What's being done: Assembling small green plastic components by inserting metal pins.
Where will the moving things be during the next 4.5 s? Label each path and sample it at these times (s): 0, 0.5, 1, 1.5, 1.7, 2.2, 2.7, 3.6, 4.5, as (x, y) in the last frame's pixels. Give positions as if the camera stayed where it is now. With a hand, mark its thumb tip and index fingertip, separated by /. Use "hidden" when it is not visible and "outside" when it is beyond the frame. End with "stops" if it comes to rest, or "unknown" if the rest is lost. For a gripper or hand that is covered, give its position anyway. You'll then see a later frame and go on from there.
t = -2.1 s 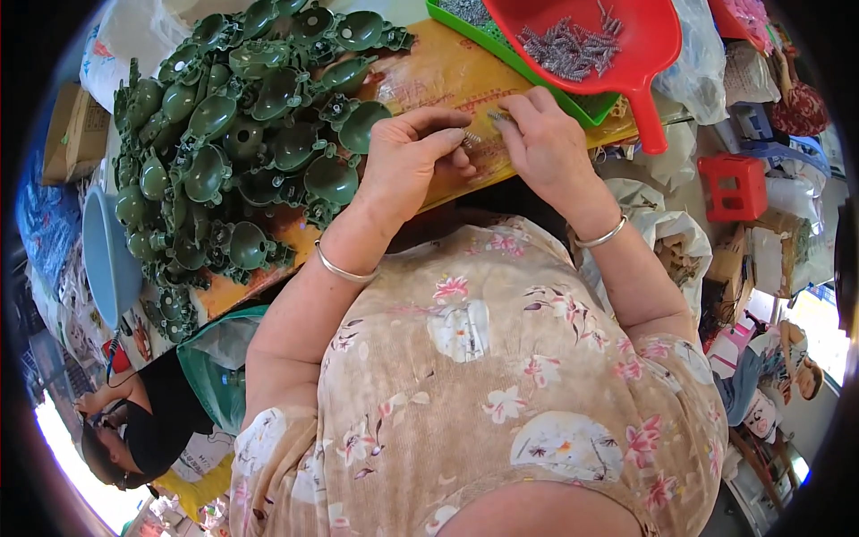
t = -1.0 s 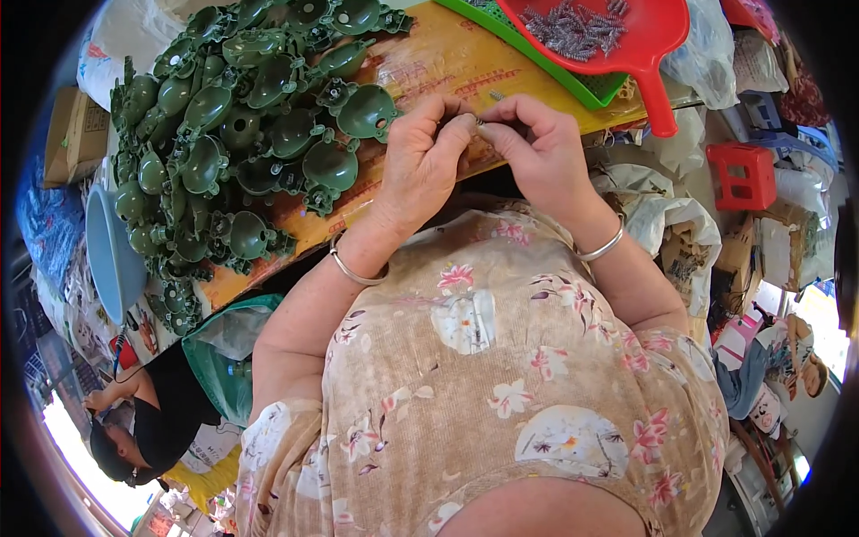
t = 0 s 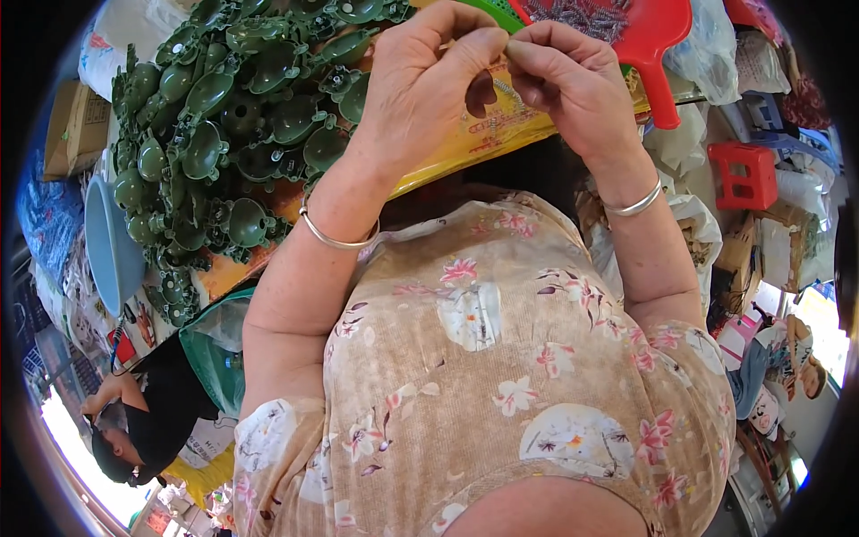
small metal springs: (509, 40) (484, 93) (506, 92) (493, 84) (499, 83) (502, 65) (495, 93) (484, 98) (494, 98)
left hand: (491, 35)/(497, 41) (480, 100)/(478, 102) (472, 84)/(475, 71) (468, 100)/(476, 78) (488, 88)/(494, 75) (481, 72)/(484, 87) (484, 89)/(488, 96) (468, 70)/(469, 100) (479, 80)/(489, 91)
right hand: (519, 49)/(508, 50) (501, 95)/(493, 100) (533, 96)/(541, 88) (507, 90)/(499, 88) (502, 86)/(495, 93) (516, 73)/(513, 63) (501, 102)/(494, 103) (502, 110)/(503, 99) (503, 99)/(492, 107)

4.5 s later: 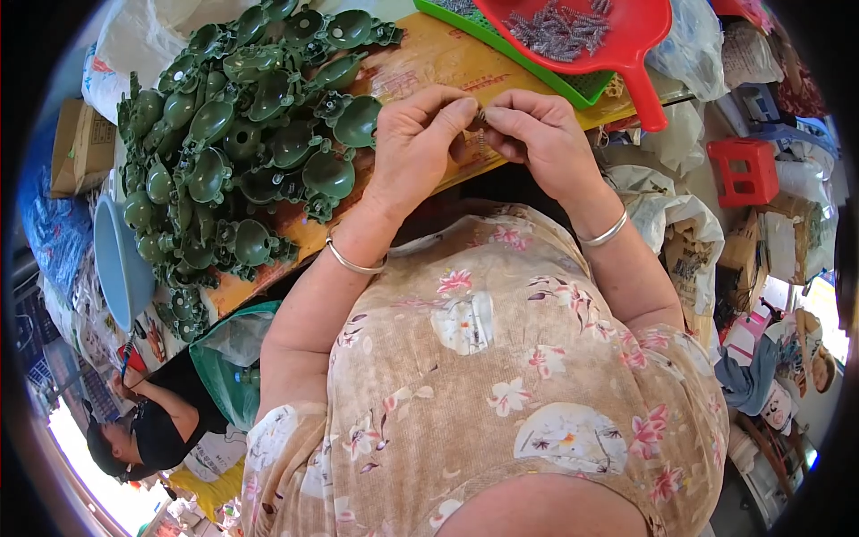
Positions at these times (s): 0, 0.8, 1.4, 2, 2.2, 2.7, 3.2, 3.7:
small metal springs: (481, 114) (476, 120) (485, 109) (514, 92) (532, 97) (477, 104) (469, 102) (471, 110)
left hand: (465, 98)/(476, 107) (465, 100)/(457, 123) (473, 116)/(474, 112) (449, 84)/(452, 92) (465, 81)/(466, 76) (371, 84)/(373, 83) (430, 118)/(435, 112) (461, 108)/(469, 114)
right hand: (489, 115)/(478, 123) (483, 124)/(474, 127) (494, 108)/(480, 118) (520, 103)/(521, 94) (535, 104)/(541, 99) (493, 112)/(489, 105) (479, 108)/(473, 102) (475, 114)/(467, 103)

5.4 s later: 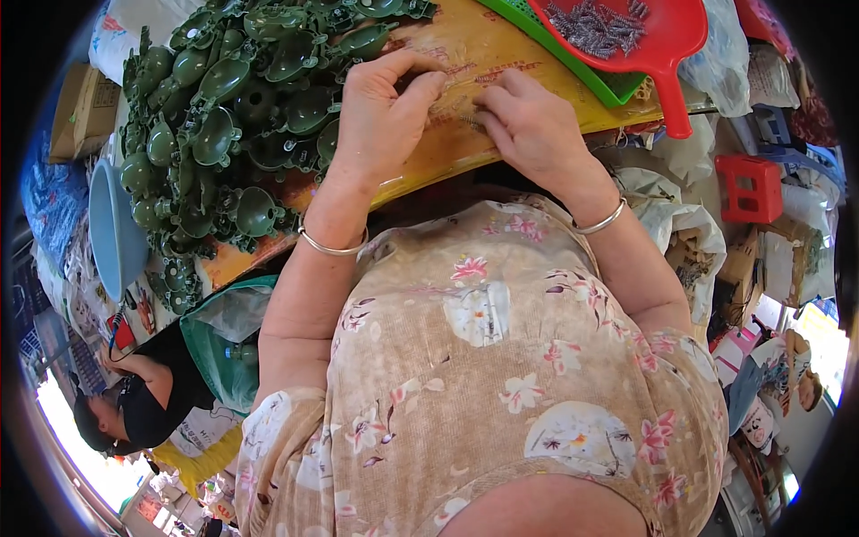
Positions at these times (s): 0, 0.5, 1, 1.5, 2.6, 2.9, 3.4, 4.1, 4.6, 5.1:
small metal springs: (476, 107) (488, 94) (492, 98) (517, 96) (519, 145) (521, 141) (520, 133) (533, 139) (536, 140) (542, 141)
left hand: (442, 76)/(450, 73) (447, 85)/(454, 80) (478, 92)/(487, 95) (481, 94)/(482, 111) outside outside outside outside outside outside
right hand: (492, 113)/(495, 107) (495, 102)/(499, 99) (502, 98)/(493, 110) (522, 108)/(522, 96) (526, 151)/(532, 142) (526, 151)/(532, 138) (530, 143)/(538, 131) (537, 148)/(546, 135) (540, 149)/(548, 133) (545, 149)/(553, 133)

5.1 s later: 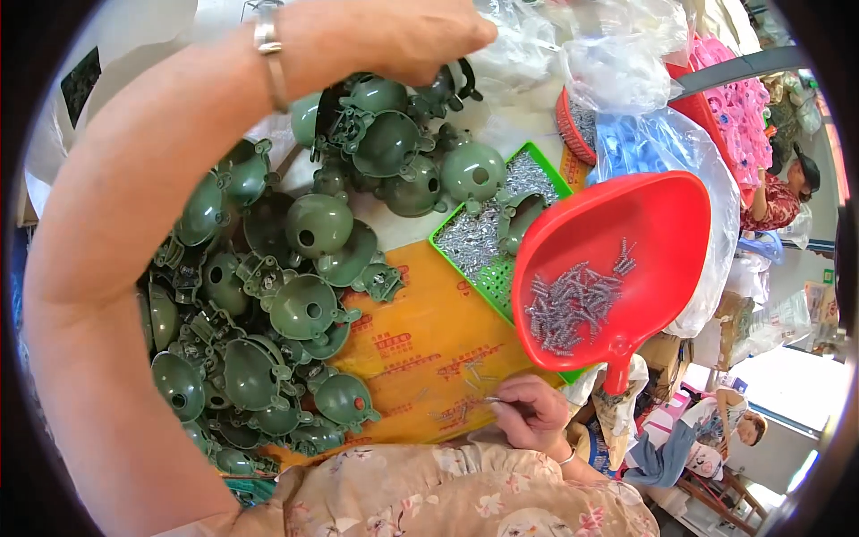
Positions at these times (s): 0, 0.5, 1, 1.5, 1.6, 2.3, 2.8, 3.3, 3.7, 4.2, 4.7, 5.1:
small metal springs: (490, 399) (491, 393) (466, 433) hidden hidden hidden hidden hidden hidden hidden hidden hidden
green plastic shell: (446, 83) (429, 42) (396, 401) (396, 433) (401, 434) (407, 432) hidden hidden hidden hidden hidden hidden
small metal pin with spring: hidden hidden hidden hidden hidden hidden hidden (460, 326) (459, 341) (461, 360) (463, 382) (455, 384)
left hand: (432, 46)/(450, 43) (441, 2)/outside (394, 386)/(424, 319) (364, 399)/(402, 364) (376, 406)/(408, 367) (384, 407)/(411, 374) unknown
right hand: (492, 402)/(502, 394) (496, 397)/(503, 392) (475, 435)/(481, 438) (419, 440)/(420, 443) (418, 440)/(419, 443) (412, 443)/(412, 444) (485, 325)/(480, 315) (480, 327)/(474, 319) (466, 345)/(467, 336) (471, 364)/(471, 356) (473, 388)/(471, 383) (468, 388)/(466, 385)

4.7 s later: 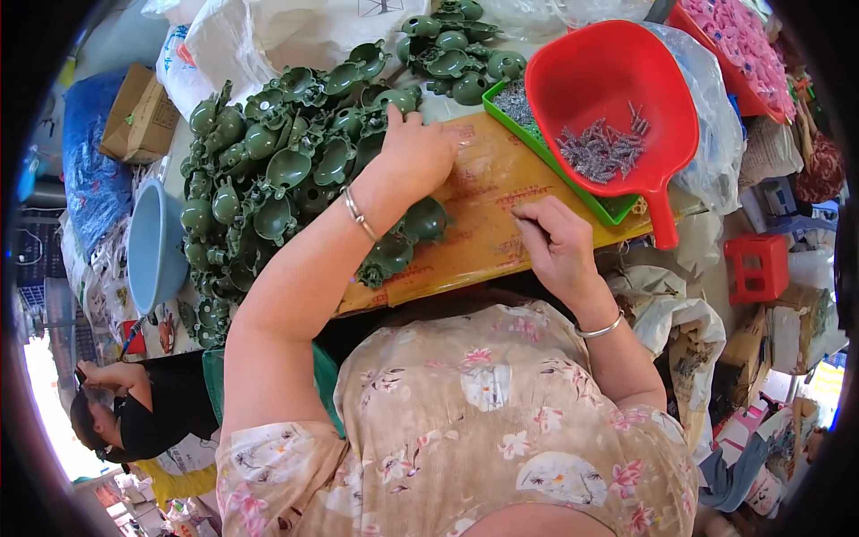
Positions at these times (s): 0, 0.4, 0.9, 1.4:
green plastic shell: hidden hidden (432, 152) (471, 215)
small metal pin with spring: (514, 213) (506, 210) (522, 188) (500, 185)
left hand: (428, 162)/(430, 151) (411, 106)/(402, 89) (418, 117)/(454, 101) (469, 187)/(496, 168)
right hand: (524, 223)/(520, 213) (518, 219)/(515, 211) (531, 200)/(529, 190) (505, 197)/(509, 184)

